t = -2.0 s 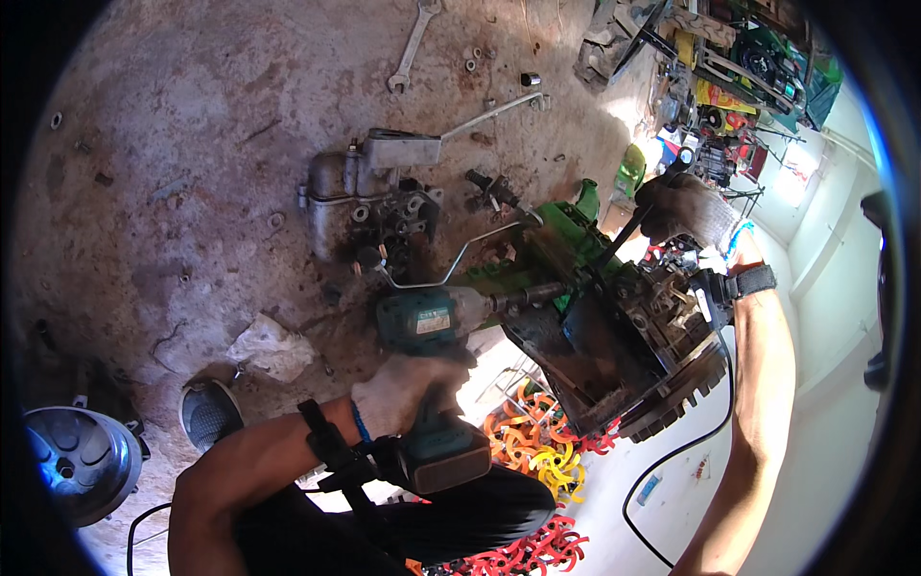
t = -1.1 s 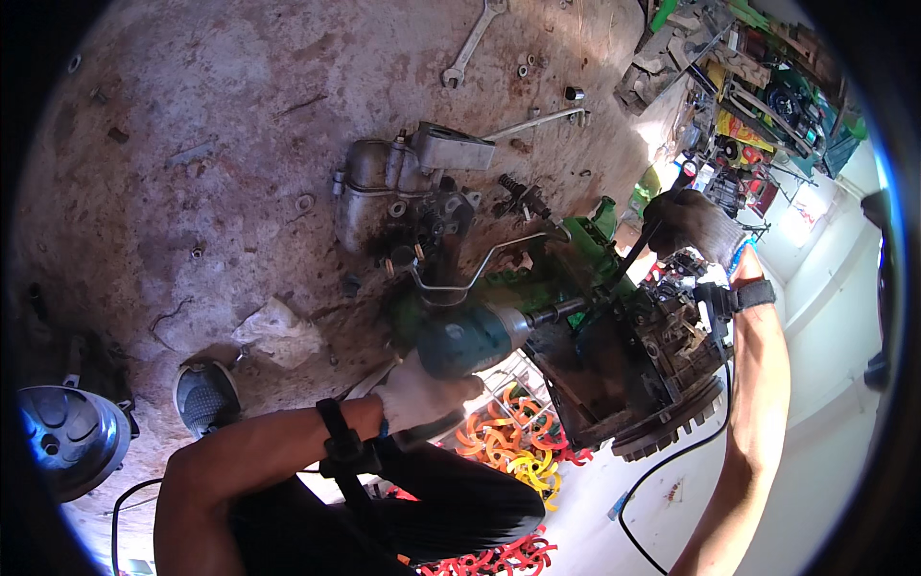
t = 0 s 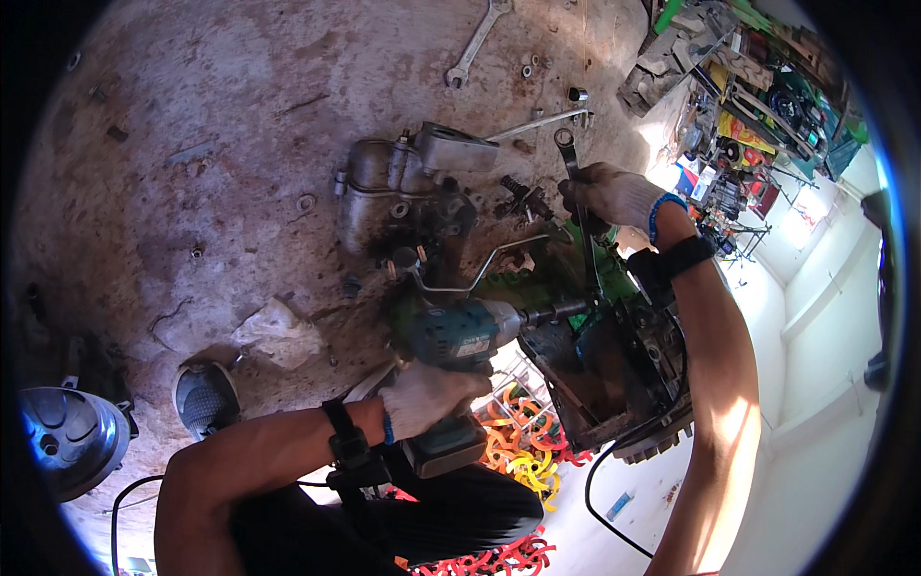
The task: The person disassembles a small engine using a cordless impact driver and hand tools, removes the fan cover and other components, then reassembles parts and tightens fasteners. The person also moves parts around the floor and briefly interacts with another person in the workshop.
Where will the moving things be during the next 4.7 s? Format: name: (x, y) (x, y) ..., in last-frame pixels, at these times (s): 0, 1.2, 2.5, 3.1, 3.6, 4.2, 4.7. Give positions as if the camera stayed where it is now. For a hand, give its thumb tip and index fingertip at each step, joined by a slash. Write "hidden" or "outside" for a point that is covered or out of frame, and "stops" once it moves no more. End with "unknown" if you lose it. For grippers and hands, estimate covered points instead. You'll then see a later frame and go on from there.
teal cordless impact driver: (455, 350) (455, 352) (365, 352) (253, 335) (97, 231) (84, 192) (85, 187)
long dark ring wrench: (581, 216) (577, 218) (739, 462) (369, 445) (279, 322) (254, 328) (254, 328)
left hand: (482, 383)/(484, 391) (484, 392)/(489, 385) (407, 425)/(415, 416) (323, 395)/(326, 401) (143, 208)/(151, 232) (112, 179)/(130, 181) (109, 176)/(127, 153)
right hand: (570, 201)/(569, 192) (561, 198)/(567, 200) (739, 435)/(744, 394) (362, 438)/(359, 421) (271, 310)/(281, 278) (485, 346)/(485, 322) (490, 332)/(492, 314)

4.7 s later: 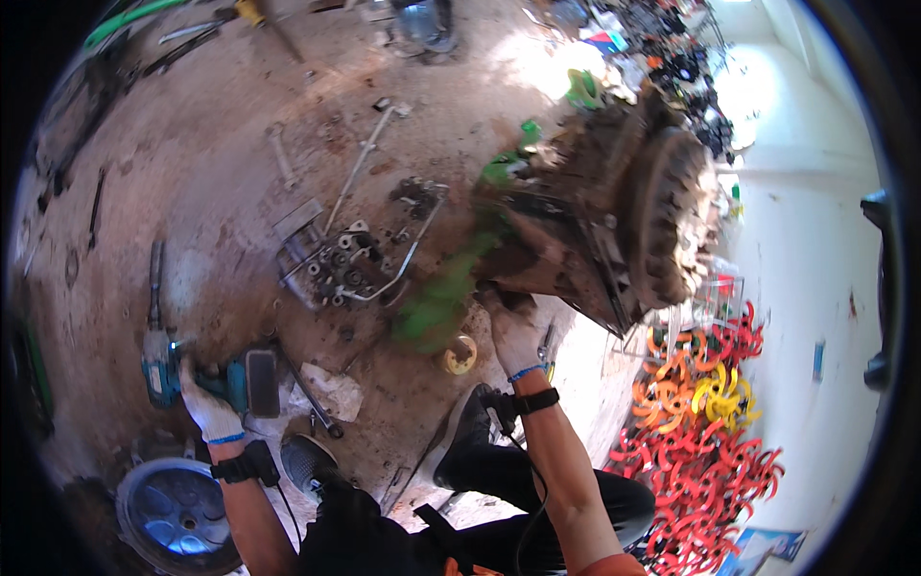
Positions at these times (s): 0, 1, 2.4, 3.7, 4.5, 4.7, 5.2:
teal cordless impact driver: (176, 372) (168, 356) (248, 379) stops
left hand: (185, 358)/(190, 345) (184, 371)/(168, 343) (338, 132)/(383, 71) (649, 284)/(724, 181) (642, 277)/(736, 187) (642, 269)/(735, 182) (650, 237)/(712, 184)
right hand: (488, 298)/(487, 284) (491, 313)/(485, 293) (517, 302)/(483, 264) (474, 311)/(442, 287) (479, 307)/(442, 303) (454, 306)/(433, 290) (459, 312)/(438, 298)

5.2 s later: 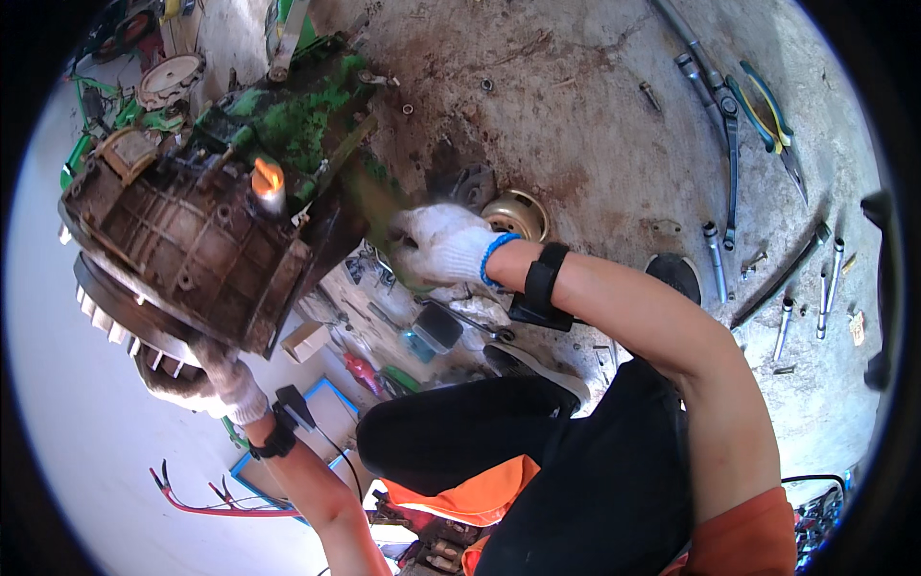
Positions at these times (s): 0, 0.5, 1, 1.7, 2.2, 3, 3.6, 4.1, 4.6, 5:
left hand: (192, 330)/(143, 346) (191, 314)/(145, 319) (208, 344)/(137, 339) (206, 349)/(159, 346) (216, 377)/(154, 387) (236, 399)/(183, 409) (233, 408)/(174, 418) (231, 408)/(168, 420) (236, 407)/(167, 421) (248, 395)/(177, 412)
right hand: (401, 253)/(402, 242) (415, 295)/(405, 275) (380, 290)/(384, 258) (312, 241)/(317, 269) (341, 226)/(329, 237) (330, 209)/(338, 225) (315, 229)/(330, 243) (450, 219)/(454, 208) (309, 178)/(347, 215) (319, 174)/(351, 196)

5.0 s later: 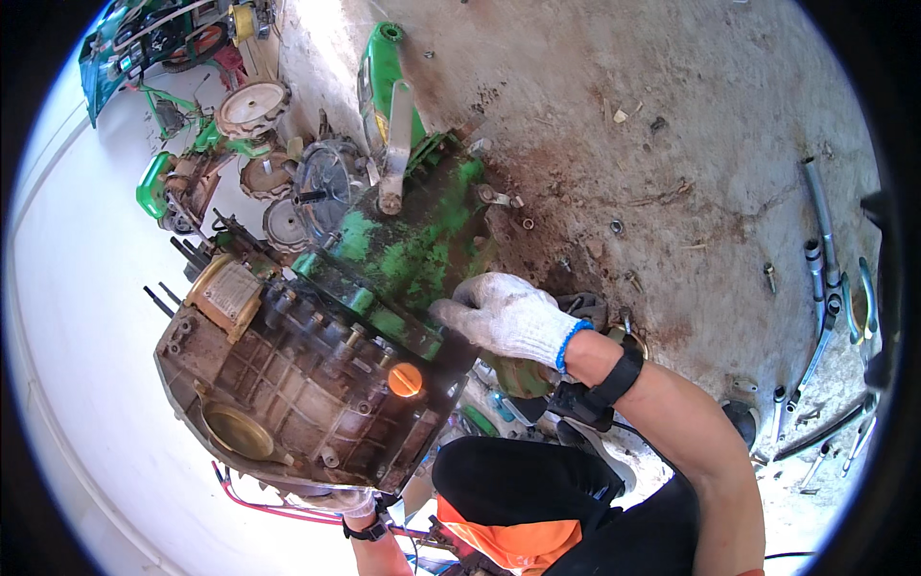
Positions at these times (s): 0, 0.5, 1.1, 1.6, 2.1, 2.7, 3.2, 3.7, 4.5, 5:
left hand: (353, 473)/(286, 483) (369, 465)/(302, 478) (371, 463)/(322, 477) (357, 462)/(304, 473) (364, 457)/(286, 445) (351, 434)/(262, 418) (333, 461)/(277, 444) (336, 445)/(293, 427) (315, 382)/(321, 348) (314, 371)/(308, 347)
right hand: (439, 309)/(468, 319) (443, 314)/(468, 314) (453, 315)/(458, 306) (454, 314)/(460, 306) (466, 292)/(469, 281) (639, 352)/(645, 321) (346, 400)/(326, 367) (371, 353)/(345, 334) (322, 336)/(293, 273) (239, 280)/(239, 232)

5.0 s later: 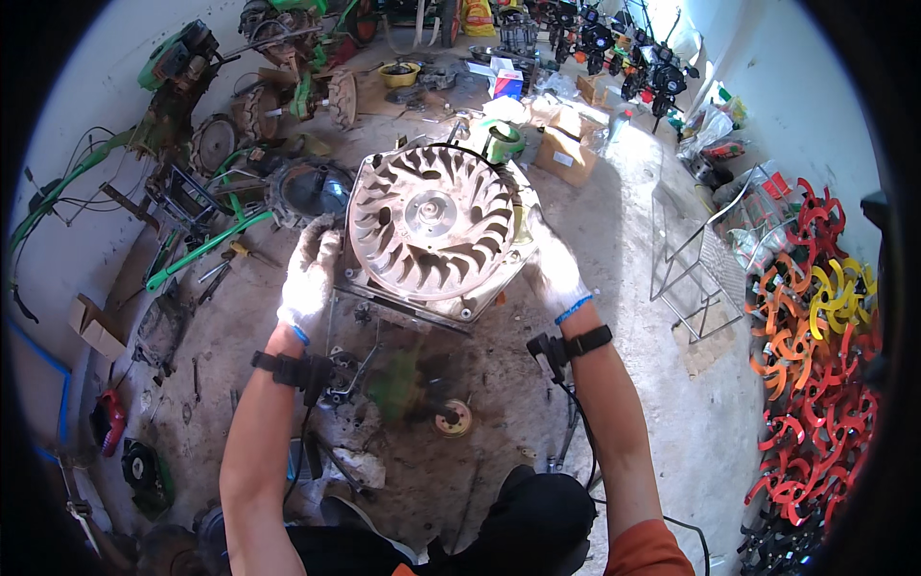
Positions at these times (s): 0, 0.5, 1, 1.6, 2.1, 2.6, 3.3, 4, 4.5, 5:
left hand: (336, 236)/(341, 225) (347, 243)/(358, 237) (354, 249)/(366, 240) (369, 250)/(373, 241) (366, 252)/(372, 242) (352, 216)/(352, 198) (390, 303)/(393, 287) (374, 245)/(371, 241) (398, 266)/(382, 259) (400, 235)/(396, 203)
right hand: (534, 228)/(520, 216) (537, 211)/(520, 201) (551, 223)/(536, 213) (529, 195)/(546, 173) (447, 221)/(452, 194) (492, 200)/(505, 169) (453, 160)/(465, 133) (490, 204)/(496, 166) (489, 195)/(508, 169) (479, 197)/(504, 174)

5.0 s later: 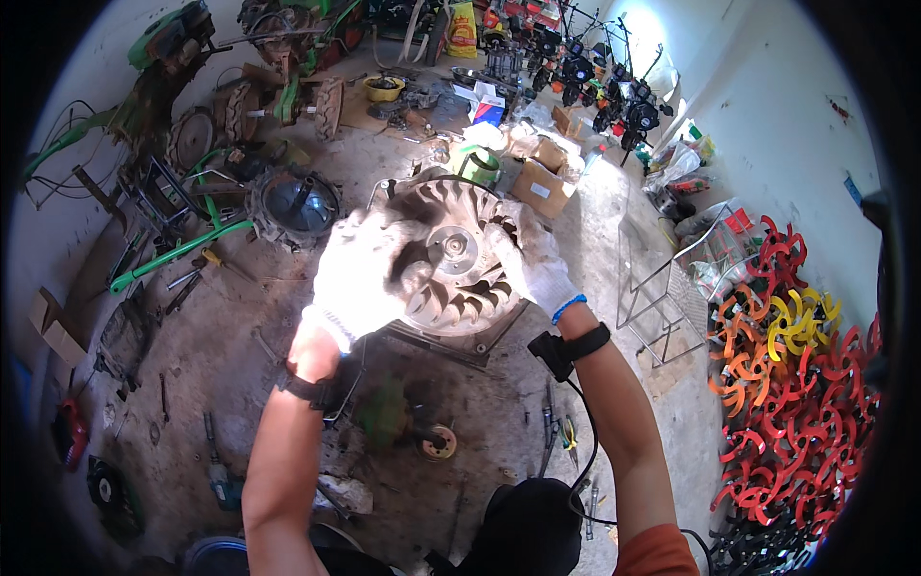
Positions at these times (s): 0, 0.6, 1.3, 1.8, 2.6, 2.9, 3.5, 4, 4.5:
left hand: (420, 269)/(418, 235) (451, 257)/(458, 237) (420, 224)/(425, 209) (296, 218)/(306, 216) (315, 331)/(315, 321) (362, 378)/(361, 366) (370, 398)/(373, 386) (378, 406)/(380, 393) (363, 333)/(352, 331)
right hand: (486, 233)/(507, 211) (492, 235)/(504, 212) (511, 233)/(512, 215) (506, 233)/(513, 220) (476, 261)/(468, 223) (479, 261)/(474, 221) (478, 311)/(471, 278) (484, 394)/(471, 386) (436, 387)/(422, 375)

